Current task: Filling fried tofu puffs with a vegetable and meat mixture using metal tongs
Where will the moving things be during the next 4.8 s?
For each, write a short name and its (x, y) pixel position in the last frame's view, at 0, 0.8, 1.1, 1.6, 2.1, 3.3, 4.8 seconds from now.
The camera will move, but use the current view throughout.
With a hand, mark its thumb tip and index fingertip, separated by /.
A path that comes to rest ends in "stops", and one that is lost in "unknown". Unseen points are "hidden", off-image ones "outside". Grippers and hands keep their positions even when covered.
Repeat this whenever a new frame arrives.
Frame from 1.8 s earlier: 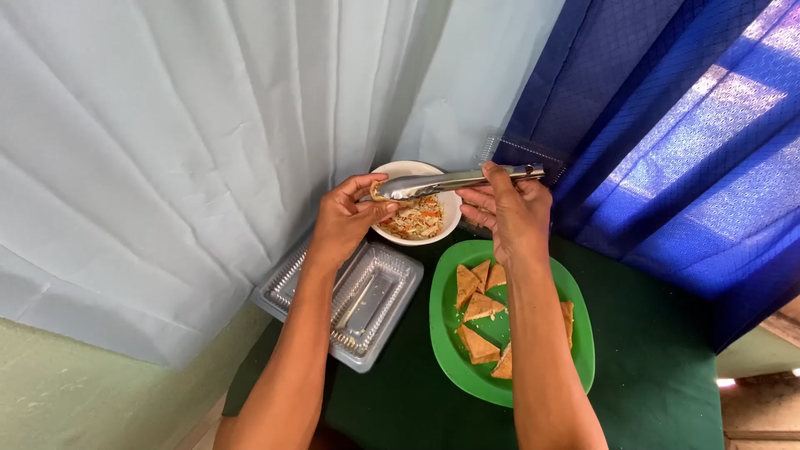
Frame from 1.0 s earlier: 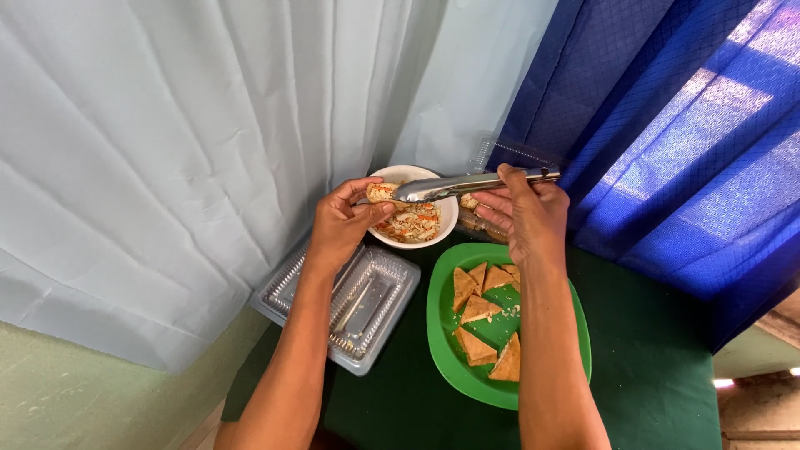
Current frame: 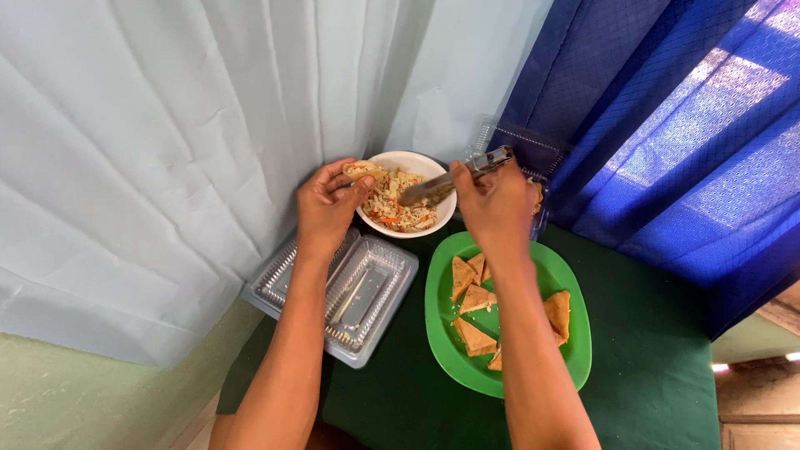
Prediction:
metal tongs: (452, 179) (442, 181) (469, 165) (460, 170) (442, 178) (496, 154) (487, 151)
stuffed fried tofu puff: (364, 172) (361, 172) (360, 170) (362, 170) (362, 171) (370, 174) (383, 184)
left hand: (374, 179)/(354, 160) (368, 175)/(350, 160) (368, 176)/(350, 158) (373, 178)/(352, 156) (372, 179)/(354, 157) (379, 188)/(362, 157) (387, 198)/(373, 160)
right hand: (454, 172)/(473, 175) (449, 165)/(468, 158) (481, 154)/(493, 146) (467, 157)/(481, 153) (448, 165)/(460, 162) (517, 139)/(528, 137) (510, 137)/(517, 132)

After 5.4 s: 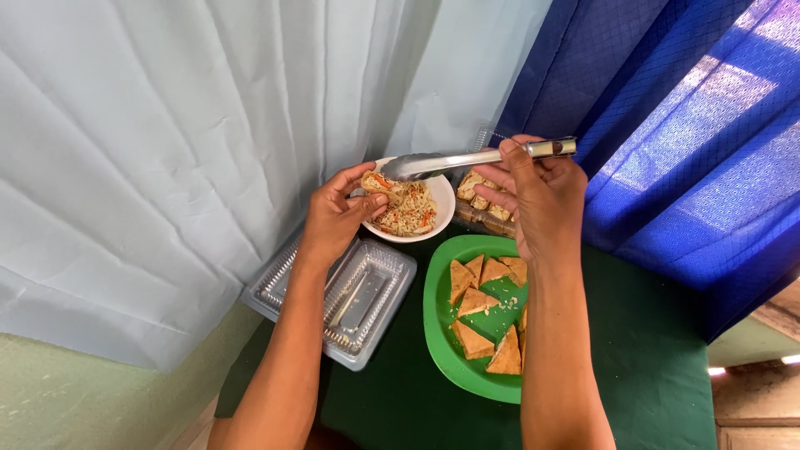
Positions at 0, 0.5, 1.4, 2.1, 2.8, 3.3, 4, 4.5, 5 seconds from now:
metal tongs: (475, 157) (457, 174) (452, 178) (482, 158) (478, 154) (474, 157) (445, 180) (486, 165) (470, 159)
stuffed fried tofu puff: (379, 186) (371, 186) (365, 173) (380, 183) (374, 179) (370, 176) (364, 172) (369, 177) (376, 182)
left hand: (384, 199)/(372, 164) (386, 200)/(373, 169) (371, 181)/(353, 157) (386, 199)/(370, 165) (382, 194)/(367, 161) (377, 187)/(360, 160) (372, 182)/(354, 156) (375, 190)/(359, 161) (384, 197)/(368, 164)
right hand: (505, 139)/(509, 141) (484, 155)/(483, 169) (463, 166)/(479, 162) (515, 144)/(519, 141) (510, 141)/(513, 136) (507, 140)/(503, 160) (452, 169)/(468, 165) (508, 153)/(515, 150) (489, 145)/(504, 135)

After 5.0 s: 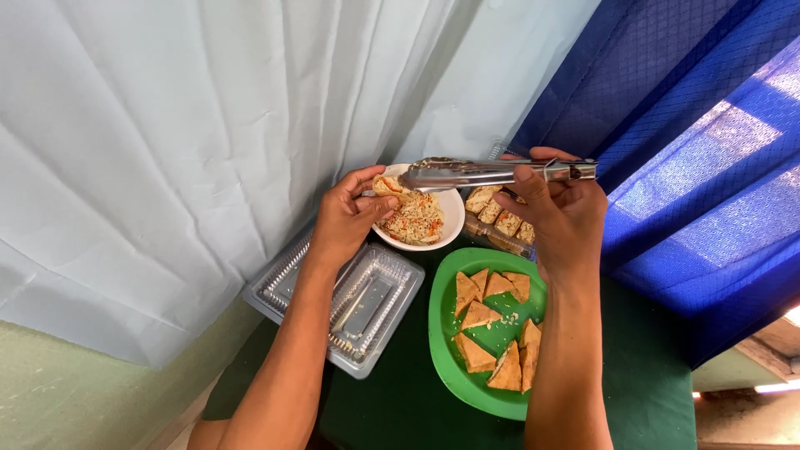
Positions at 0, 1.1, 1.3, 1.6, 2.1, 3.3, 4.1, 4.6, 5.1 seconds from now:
metal tongs: (495, 174) (494, 171) (500, 176) (485, 184) (504, 187) (455, 206) (449, 196) (453, 194) (436, 205)
stuffed fried tofu puff: (390, 188) (392, 187) (388, 182) (385, 181) (382, 177) stops
left hand: (398, 204)/(383, 168) (397, 202)/(382, 169) (395, 196)/(379, 163) (392, 194)/(376, 163) (388, 189)/(371, 158) (381, 188)/(363, 162) stops
right hand: (519, 162)/(530, 154) (529, 158)/(526, 170) (533, 161)/(528, 178) (515, 164)/(513, 188) (524, 171)/(528, 179) (470, 185)/(473, 198) (460, 189)/(464, 181) (464, 189)/(467, 188) (442, 201)/(447, 187)

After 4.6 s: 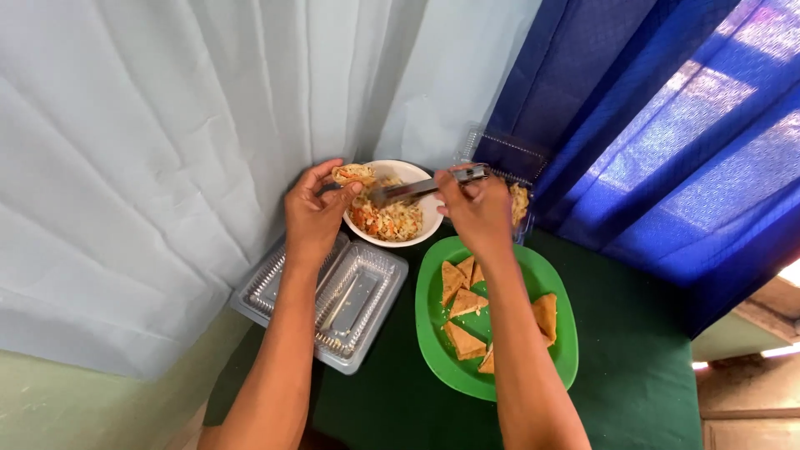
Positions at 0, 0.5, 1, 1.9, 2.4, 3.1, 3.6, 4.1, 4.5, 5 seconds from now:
metal tongs: (428, 185) (408, 197) (434, 180) (441, 181) (478, 169) (466, 158) (442, 175) (480, 174) (453, 181) (480, 170)
stuffed fried tofu puff: (352, 175) (350, 175) (351, 174) (353, 179) (362, 183) (369, 187) (357, 189) (360, 180) (361, 181) (365, 184)
left hand: (358, 185)/(338, 159) (357, 185)/(336, 159) (358, 184)/(336, 159) (362, 190)/(341, 161) (364, 195)/(339, 158) (376, 206)/(361, 169) (375, 206)/(363, 173) (367, 194)/(348, 162) (372, 195)/(353, 163) (375, 198)/(357, 165)
right hand: (437, 179)/(442, 178) (413, 193)/(418, 178) (444, 177)/(458, 164) (451, 170)/(458, 170) (499, 157)/(502, 155) (496, 144)/(497, 141) (471, 156)/(468, 173) (498, 157)/(501, 162) (465, 170)/(471, 170) (496, 158)/(501, 155)

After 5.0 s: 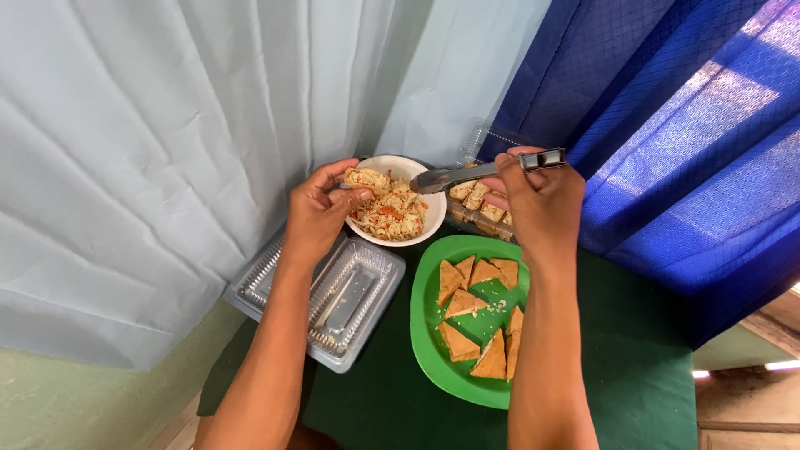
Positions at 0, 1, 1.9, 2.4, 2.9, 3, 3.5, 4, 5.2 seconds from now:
metal tongs: (482, 170) (460, 160) (469, 156) (454, 161) (458, 159) (454, 161) (442, 169) (462, 174) (470, 163)
right hand: (499, 158)/(505, 155) (492, 145)/(492, 140) (507, 141)/(505, 141) (492, 145)/(486, 146) (497, 150)/(492, 153) (494, 151)/(486, 158) (471, 153)/(471, 172) (481, 158)/(489, 158) (505, 149)/(506, 141)

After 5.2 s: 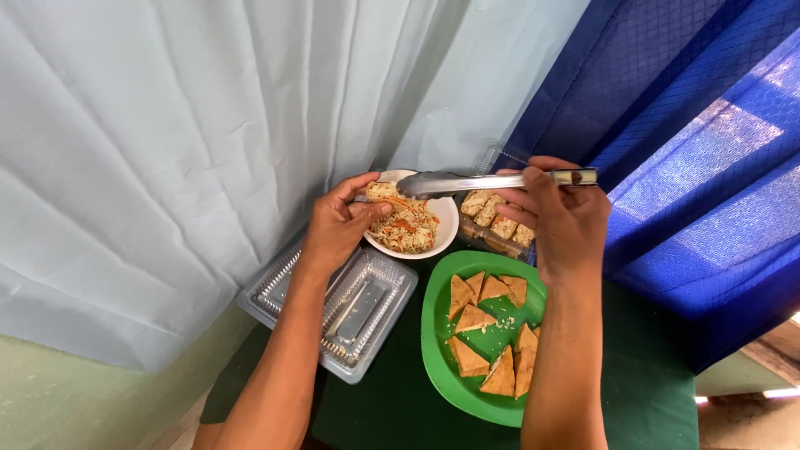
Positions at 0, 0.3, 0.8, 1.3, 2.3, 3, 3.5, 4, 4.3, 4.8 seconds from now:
metal tongs: (492, 181) (490, 179) (471, 183) (475, 183) (499, 186) (497, 185) (502, 180) (461, 190) (459, 191) (502, 182)
right hand: (528, 170)/(528, 162) (526, 168)/(527, 159) (503, 170)/(501, 171) (510, 168)/(510, 167) (537, 170)/(534, 170) (530, 172)/(528, 170) (541, 168)/(537, 167) (492, 175)/(487, 191) (491, 176)/(486, 195) (535, 169)/(531, 182)

